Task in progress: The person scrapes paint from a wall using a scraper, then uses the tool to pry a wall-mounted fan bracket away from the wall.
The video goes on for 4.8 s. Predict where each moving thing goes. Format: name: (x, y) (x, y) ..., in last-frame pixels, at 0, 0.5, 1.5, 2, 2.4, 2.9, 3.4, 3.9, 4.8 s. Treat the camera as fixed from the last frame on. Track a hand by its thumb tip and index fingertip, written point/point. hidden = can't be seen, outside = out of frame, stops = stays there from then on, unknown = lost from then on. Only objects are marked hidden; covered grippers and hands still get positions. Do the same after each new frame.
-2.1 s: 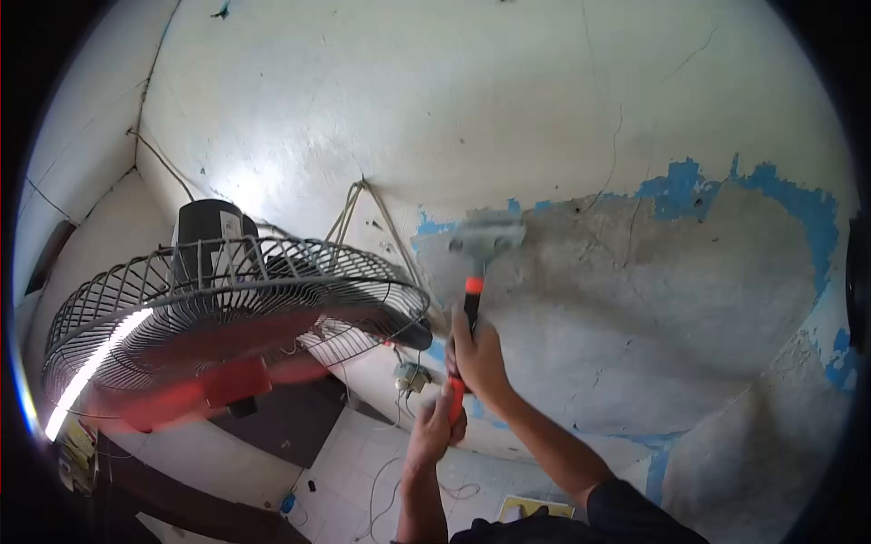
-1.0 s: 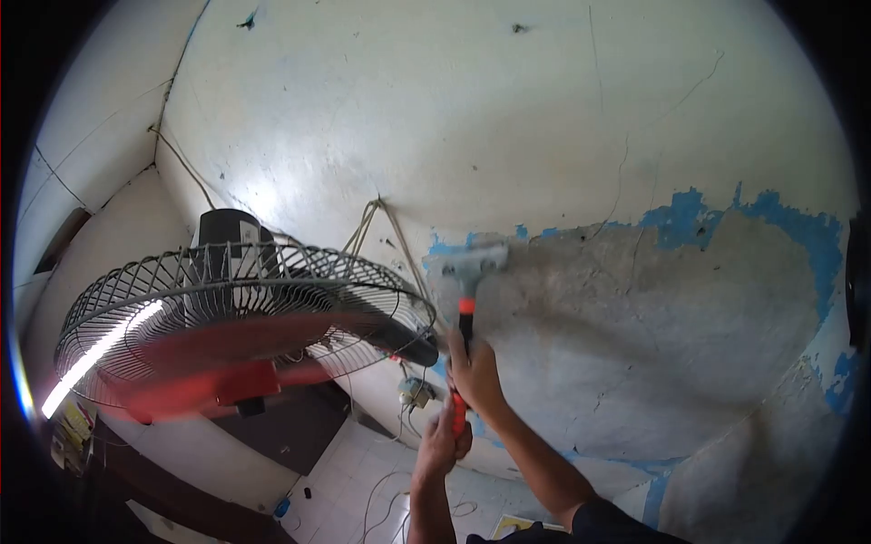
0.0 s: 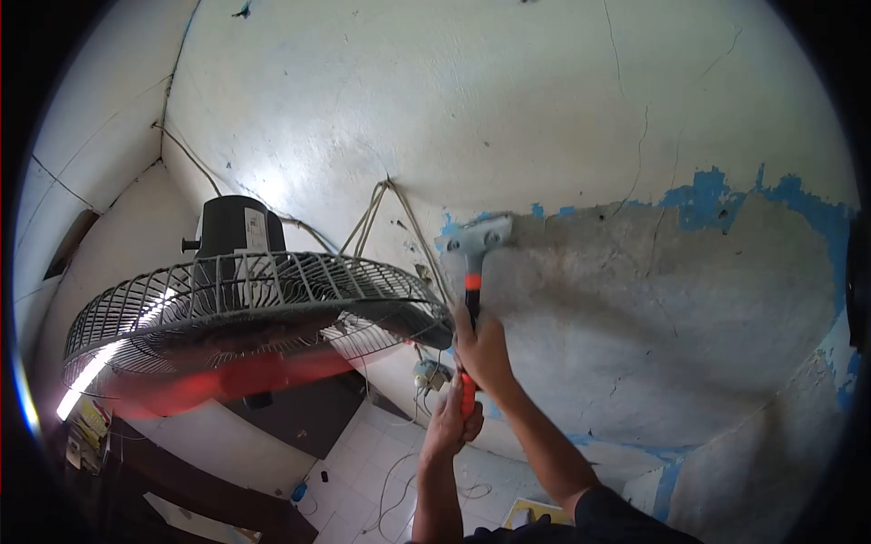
paint scraper with orange and black handle: (472, 295) (475, 295) (469, 303) (464, 306) (458, 287) (458, 294) (463, 304) (461, 298) (440, 277)
left hand: (453, 378)/(478, 382) (455, 375)/(477, 398) (448, 382)/(472, 398) (441, 384)/(462, 408) (437, 368)/(460, 385) (433, 373)/(456, 398) (431, 376)/(451, 402) (430, 372)/(448, 400) (418, 361)/(436, 395)
right hand: (457, 307)/(462, 332) (458, 305)/(462, 329) (452, 311)/(455, 337) (447, 314)/(451, 338) (439, 299)/(440, 322) (441, 303)/(443, 333) (443, 311)/(444, 345) (440, 311)/(442, 336) (427, 296)/(429, 328)

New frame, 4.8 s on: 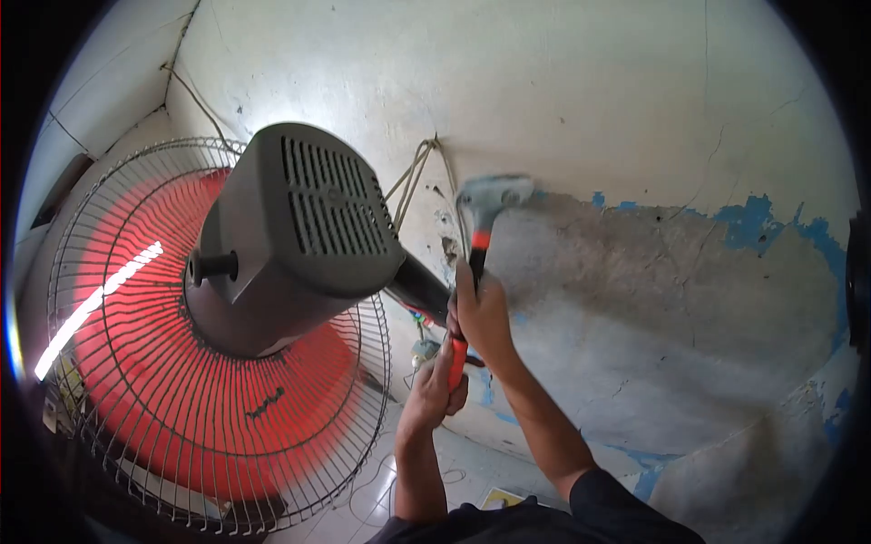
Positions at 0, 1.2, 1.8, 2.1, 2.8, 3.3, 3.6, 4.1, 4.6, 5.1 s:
paint scraper with orange and black handle: (478, 254) (482, 284) (474, 259) (482, 257) (509, 276) (507, 272) (520, 268) (594, 304) (594, 287) (597, 288)
left hand: (441, 344)/(456, 383) (447, 366)/(479, 388) (436, 348)/(470, 368) (443, 346)/(473, 369) (471, 362)/(498, 387) (469, 359)/(495, 386) (478, 363)/(505, 393) (541, 394)/(558, 421) (540, 381)/(553, 412) (542, 381)/(557, 416)
right hand: (463, 273)/(461, 309) (462, 285)/(463, 327) (457, 266)/(459, 305) (466, 265)/(462, 297) (493, 283)/(494, 321) (493, 279)/(489, 317) (506, 280)/(502, 320) (596, 305)/(576, 337) (592, 289)/(574, 324) (596, 290)/(579, 328)

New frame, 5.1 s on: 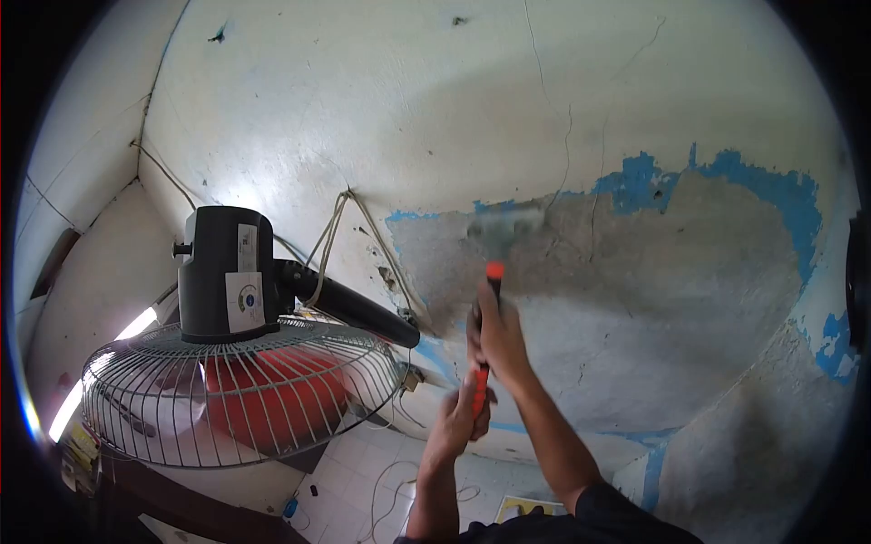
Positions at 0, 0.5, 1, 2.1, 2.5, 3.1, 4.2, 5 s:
paint scraper with orange and black handle: (494, 283) (474, 294) (461, 282) (497, 289) (559, 292) (609, 322) (619, 310) (612, 309)
left hand: (464, 371)/(491, 401) (448, 378)/(475, 406) (436, 364)/(462, 391) (476, 373)/(499, 400) (543, 378)/(559, 409) (577, 397)/(595, 411) (601, 276)/(625, 303) (593, 270)/(617, 304)
right hand: (483, 284)/(480, 319) (461, 294)/(462, 327) (445, 288)/(447, 322) (486, 285)/(485, 318) (561, 297)/(547, 315) (602, 351)/(592, 359) (604, 411)/(583, 429) (600, 408)/(579, 436)

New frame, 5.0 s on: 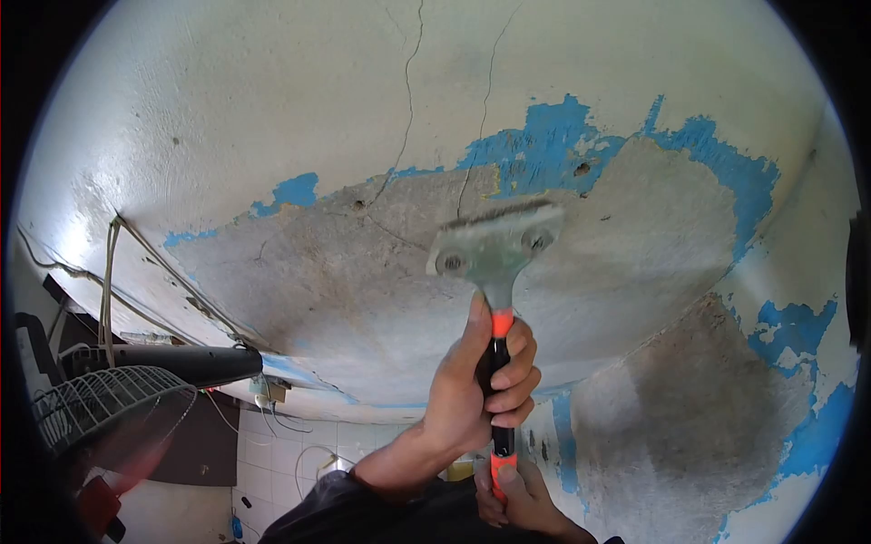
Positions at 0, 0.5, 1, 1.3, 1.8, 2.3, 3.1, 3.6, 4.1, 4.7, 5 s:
paint scraper with orange and black handle: (499, 341) (507, 335) (506, 338) (511, 338) (507, 334) (493, 339) (498, 311) (497, 338) (499, 331) (466, 353) (492, 343)
left hand: (465, 296)/(511, 351) (474, 284)/(521, 345) (473, 286)/(523, 345) (478, 290)/(528, 347) (476, 285)/(527, 344) (457, 295)/(511, 349) (457, 269)/(514, 329) (471, 323)/(500, 386) (469, 312)/(503, 380) (439, 353)/(496, 353) (465, 326)/(524, 354)
right hand: (500, 467)/(479, 491) (501, 462)/(486, 490) (508, 463)/(490, 495) (510, 463)/(493, 494) (501, 456)/(494, 489) (498, 453)/(494, 484) (499, 446)/(494, 479) (493, 458)/(485, 488) (482, 457)/(472, 488) (501, 460)/(469, 472) (499, 504)/(470, 510)

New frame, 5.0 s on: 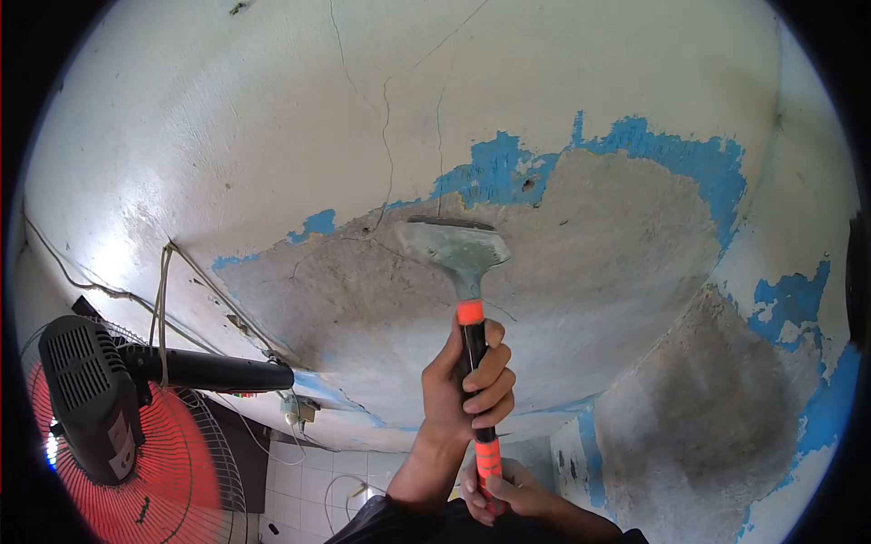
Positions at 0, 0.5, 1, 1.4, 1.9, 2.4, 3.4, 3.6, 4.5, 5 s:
paint scraper with orange and black handle: (472, 330) (482, 319) (486, 317) (480, 322) (484, 310) (492, 303) (511, 307) (508, 299) (503, 297) (507, 312)
left hand: (449, 317)/(491, 332) (457, 308)/(507, 323) (459, 302)/(506, 327) (452, 303)/(500, 328) (453, 304)/(501, 329) (465, 294)/(516, 314) (483, 296)/(532, 316) (483, 293)/(529, 315) (482, 286)/(523, 320) (486, 305)/(526, 334)
right hand: (490, 478)/(468, 489) (493, 444)/(476, 471) (484, 443)/(476, 471) (483, 448)/(478, 476) (497, 435)/(491, 466) (520, 419)/(519, 454) (541, 417)/(545, 448) (539, 415)/(541, 446) (528, 411)/(511, 456) (533, 420)/(519, 464)

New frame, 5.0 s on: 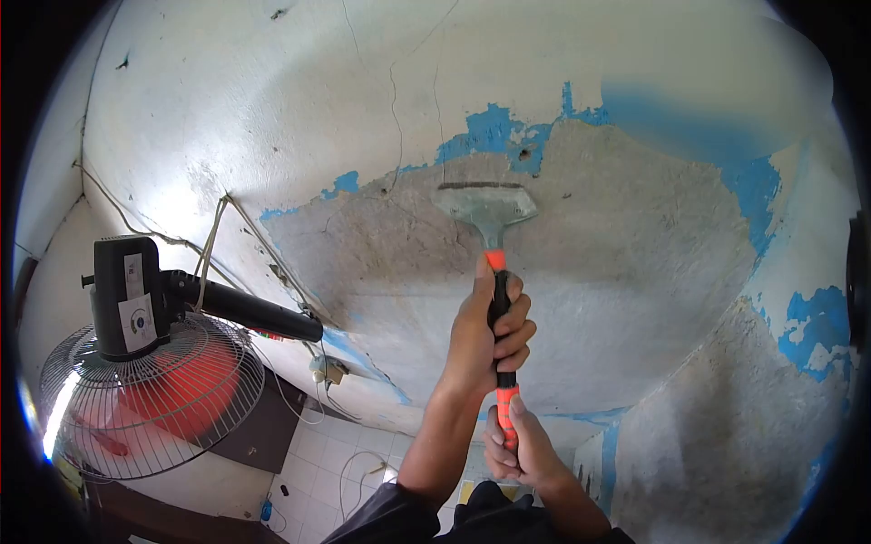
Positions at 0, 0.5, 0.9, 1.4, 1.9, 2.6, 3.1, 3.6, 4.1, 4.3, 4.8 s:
paint scraper with orange and black handle: (501, 276) (505, 259) (497, 266) (481, 261) (454, 252) (449, 237) (454, 232) (462, 235) (466, 238) (455, 245) (453, 242)
left hand: (475, 262)/(512, 297) (480, 240)/(518, 282) (476, 244)/(511, 287) (466, 233)/(497, 278) (447, 225)/(463, 277) (458, 208)/(459, 260) (456, 205)/(463, 259) (470, 210)/(477, 261) (473, 215)/(477, 265) (469, 220)/(472, 266) (463, 222)/(466, 267)
right hand: (517, 395)/(497, 440) (521, 381)/(496, 425) (494, 380)/(468, 423) (475, 364)/(441, 410) (431, 355)/(392, 401) (410, 345)/(356, 387) (417, 349)/(367, 398) (430, 355)/(380, 406) (429, 359)/(380, 409) (426, 359)/(379, 410) (429, 352)/(379, 402)

